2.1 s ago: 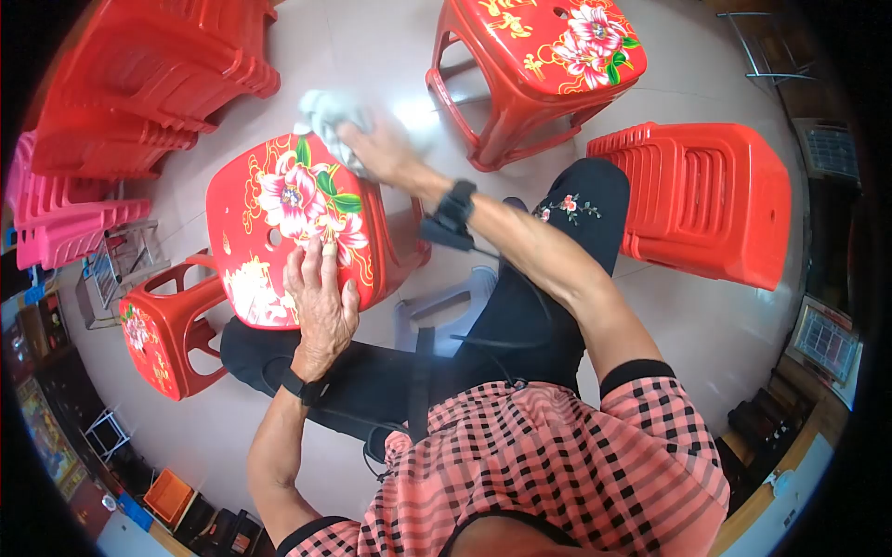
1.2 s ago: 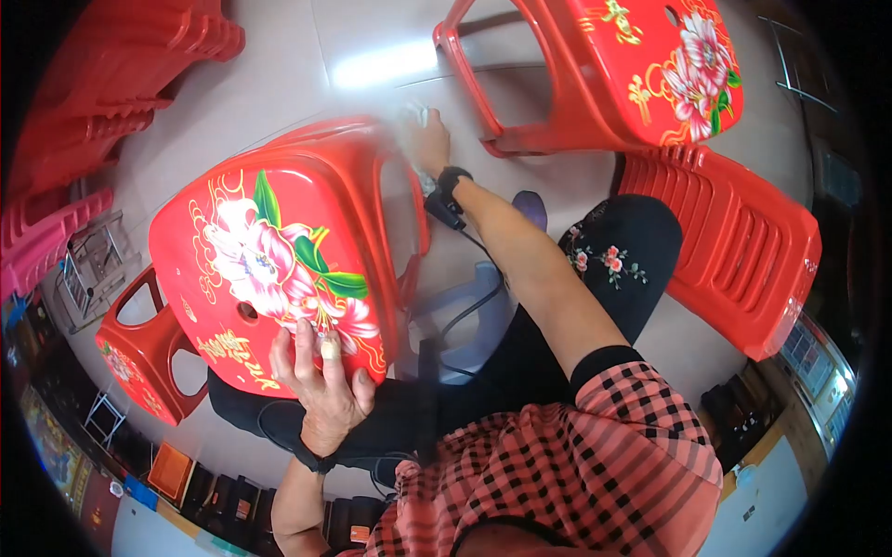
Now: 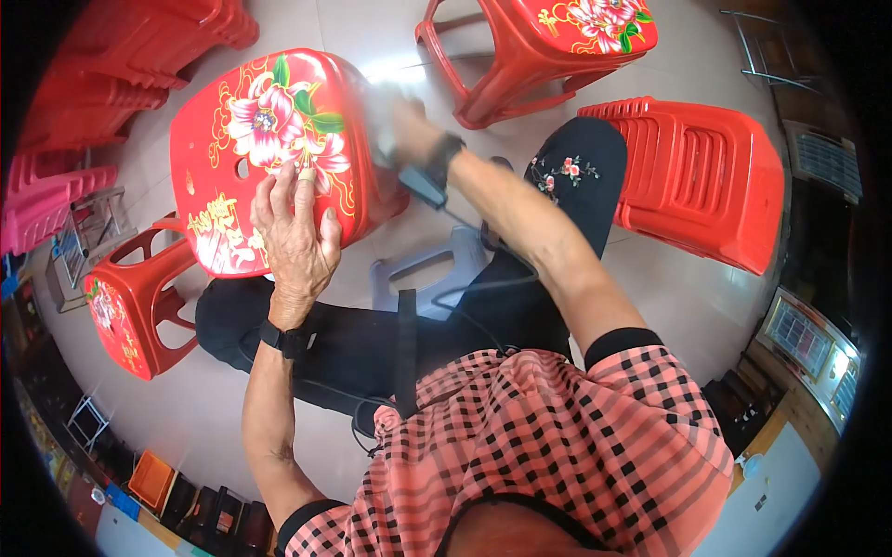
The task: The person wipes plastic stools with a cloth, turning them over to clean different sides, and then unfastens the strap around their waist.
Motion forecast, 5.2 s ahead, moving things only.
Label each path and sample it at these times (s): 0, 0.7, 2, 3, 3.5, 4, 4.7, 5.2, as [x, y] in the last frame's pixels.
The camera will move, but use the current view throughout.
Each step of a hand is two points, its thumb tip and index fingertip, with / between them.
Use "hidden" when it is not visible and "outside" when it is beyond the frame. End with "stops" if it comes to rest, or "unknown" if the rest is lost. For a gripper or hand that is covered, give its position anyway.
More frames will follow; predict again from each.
red plastic stool with floral seat: [272, 160] [257, 156] [274, 154] [282, 153] [280, 152] [268, 155] [263, 233] [263, 233]
pale green striped cloth: [379, 118] [295, 41] [335, 64] [348, 46] [412, 151] [420, 242] [317, 215] [308, 195]
left hand: [327, 211]/[308, 167] [269, 266]/[274, 258] [290, 211]/[258, 175] [295, 207]/[264, 166] [296, 209]/[263, 172] [290, 209]/[259, 180] [270, 404]/[259, 376] [294, 424]/[303, 418]
right hand: [388, 103]/[383, 111] [276, 29]/[286, 45] [345, 63]/[357, 46] [350, 54]/[360, 37] [413, 133]/[427, 124] [406, 250]/[399, 230] [293, 264]/[275, 237] [439, 405]/[423, 389]

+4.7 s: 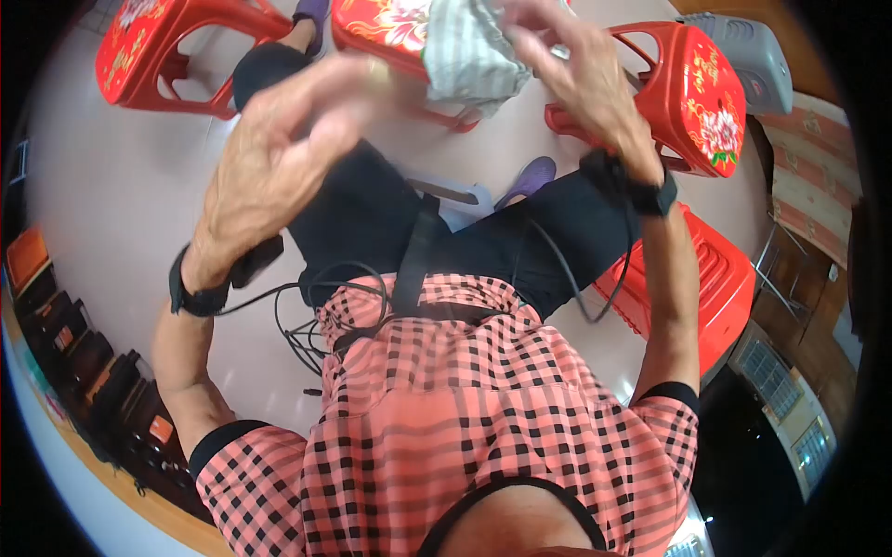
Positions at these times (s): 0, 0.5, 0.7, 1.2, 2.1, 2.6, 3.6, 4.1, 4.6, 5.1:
pale green striped cloth: [471, 53] [488, 36] stops
left hand: [353, 114]/[370, 78] [235, 238]/[247, 238] [302, 297]/[309, 295] [236, 306]/[245, 303] unknown
right hand: [513, 39]/[509, 13] [446, 301]/[431, 276] [445, 318]/[426, 293] [442, 321]/[418, 296] [427, 336]/[406, 305] [431, 335]/[406, 305] [469, 338]/[460, 305] [471, 333]/[458, 306] [434, 337]/[432, 304] [447, 334]/[429, 302]

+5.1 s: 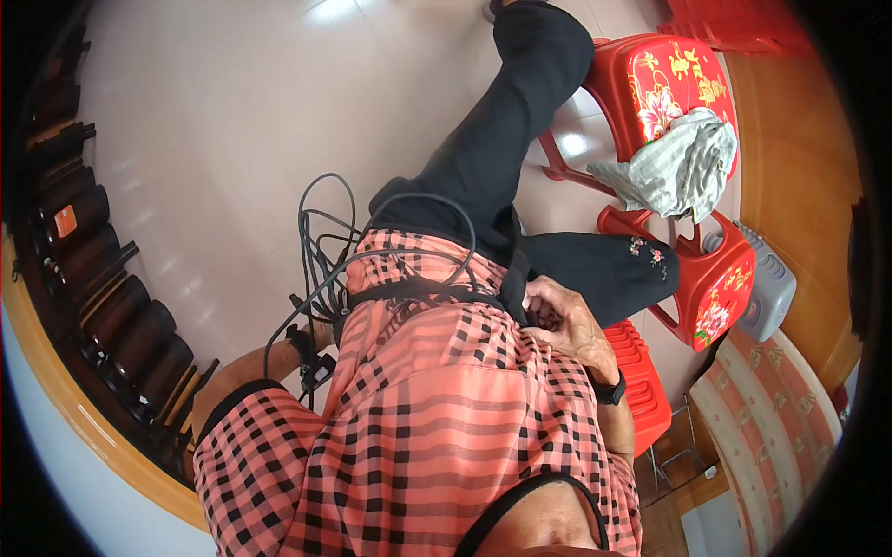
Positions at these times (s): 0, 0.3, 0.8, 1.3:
right hand: [521, 334]/[527, 302] [532, 344]/[531, 308] [559, 354]/[558, 326] [548, 359]/[551, 341]

